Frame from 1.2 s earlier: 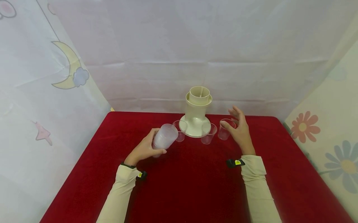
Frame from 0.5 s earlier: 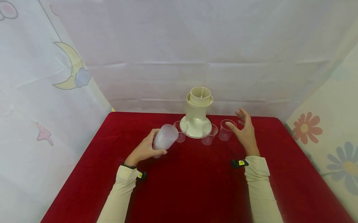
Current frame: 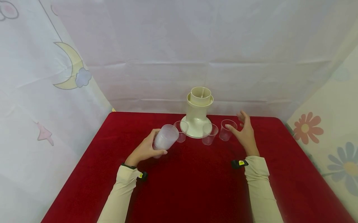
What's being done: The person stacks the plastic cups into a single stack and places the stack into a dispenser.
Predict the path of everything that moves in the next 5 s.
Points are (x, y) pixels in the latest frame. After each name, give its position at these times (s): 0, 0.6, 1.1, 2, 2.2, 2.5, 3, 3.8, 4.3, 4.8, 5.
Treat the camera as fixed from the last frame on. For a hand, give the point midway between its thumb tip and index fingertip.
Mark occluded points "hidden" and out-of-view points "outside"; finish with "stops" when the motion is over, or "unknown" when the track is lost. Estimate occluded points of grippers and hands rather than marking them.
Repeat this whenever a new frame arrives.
clear plastic cup: (227, 130) (227, 130) (226, 129) (229, 128) (230, 127) (230, 126) (230, 125) (232, 121) (233, 118) (230, 117) (228, 117)

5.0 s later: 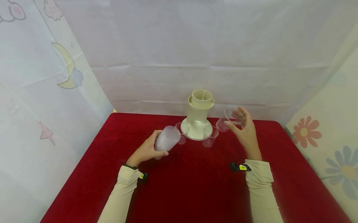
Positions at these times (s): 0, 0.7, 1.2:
clear plastic cup: (229, 120) (223, 118) (219, 119)
right hand: (237, 115) (230, 114) (225, 115)

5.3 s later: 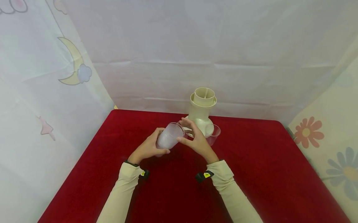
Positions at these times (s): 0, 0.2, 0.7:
right hand: (184, 129) (186, 127) (191, 125)

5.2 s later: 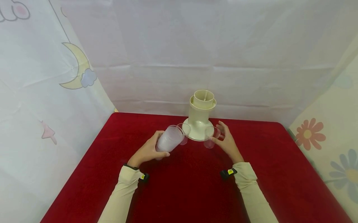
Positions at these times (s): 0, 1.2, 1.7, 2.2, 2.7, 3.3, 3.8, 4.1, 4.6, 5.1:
clear plastic cup: (212, 138) (211, 138) (211, 138) (210, 136) (209, 134) (210, 132) (208, 129) (208, 128) (206, 127) (199, 126)
right hand: (218, 130) (214, 133) (215, 132) (214, 130) (214, 129) (213, 127) (213, 125) (214, 124) (212, 122) (205, 122)

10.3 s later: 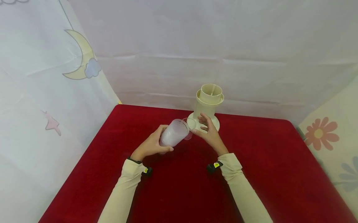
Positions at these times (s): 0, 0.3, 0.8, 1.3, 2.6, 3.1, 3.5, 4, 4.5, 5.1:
clear plastic cup: (189, 129) (189, 129) (189, 129) (190, 130) (192, 130) (197, 129) (200, 125) (204, 118) (205, 117) (195, 118)
right hand: (201, 122) (199, 125) (197, 127) (195, 127) (196, 128) (201, 126) (204, 122) (210, 115) (210, 113) (200, 117)

